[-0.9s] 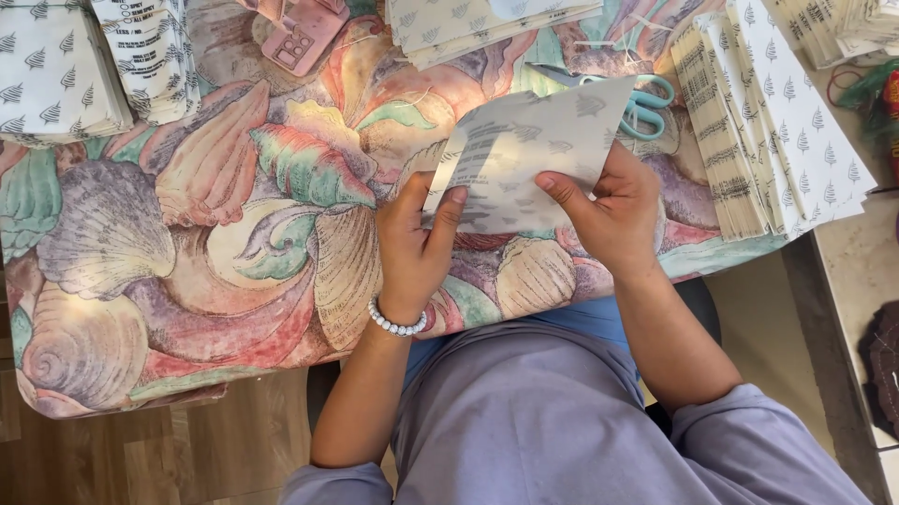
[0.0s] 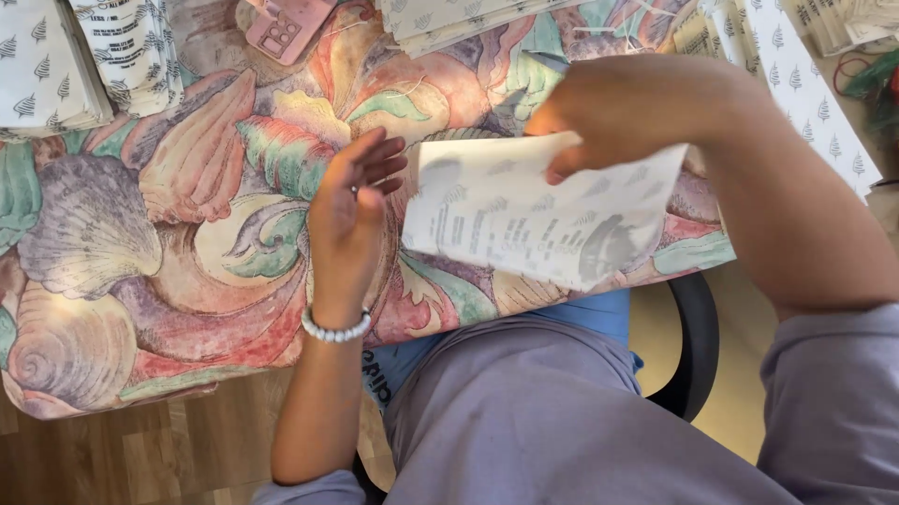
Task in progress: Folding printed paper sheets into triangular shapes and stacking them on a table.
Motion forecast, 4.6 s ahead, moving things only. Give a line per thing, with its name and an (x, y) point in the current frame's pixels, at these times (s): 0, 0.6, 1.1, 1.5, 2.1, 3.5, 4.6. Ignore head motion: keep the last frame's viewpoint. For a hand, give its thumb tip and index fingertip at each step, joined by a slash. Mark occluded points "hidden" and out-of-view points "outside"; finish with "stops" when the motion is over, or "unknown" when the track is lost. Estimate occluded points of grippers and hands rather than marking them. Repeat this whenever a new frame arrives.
white paper sheet with leaf print: (541, 208) (505, 192) (519, 196) (539, 198) (533, 198) (524, 203) (528, 197)
left hand: (380, 197)/(383, 135) (406, 181)/(415, 169) (418, 221)/(426, 212) (437, 255)/(440, 249) (436, 254)/(437, 253) (437, 262)/(446, 254) (435, 251)/(446, 246)
right hand: (548, 179)/(591, 151) (467, 154)/(453, 124) (466, 283)/(459, 259) (471, 282)/(465, 263) (466, 249)/(465, 247) (553, 233)/(549, 234) (553, 235)/(548, 234)

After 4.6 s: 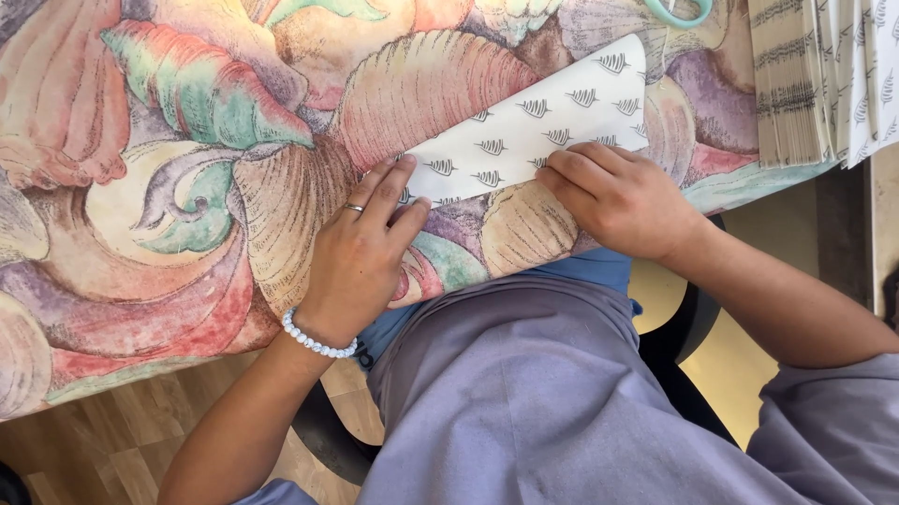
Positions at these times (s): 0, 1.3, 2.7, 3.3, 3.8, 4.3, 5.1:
white paper sheet with leaf print: (527, 130) (504, 137) (526, 129) (522, 125) (526, 134) (522, 135) (582, 158)
left hand: (407, 210)/(422, 201) (393, 228)/(415, 211) (412, 216)/(476, 194) (440, 212)/(473, 194) (427, 209)/(473, 192) (386, 256)/(428, 210) (466, 193)/(439, 181)
right hand: (558, 181)/(550, 177) (524, 109)/(516, 99) (574, 174)/(578, 172) (468, 166)/(461, 115) (593, 61)/(612, 49) (581, 85)/(600, 55) (491, 198)/(485, 147)

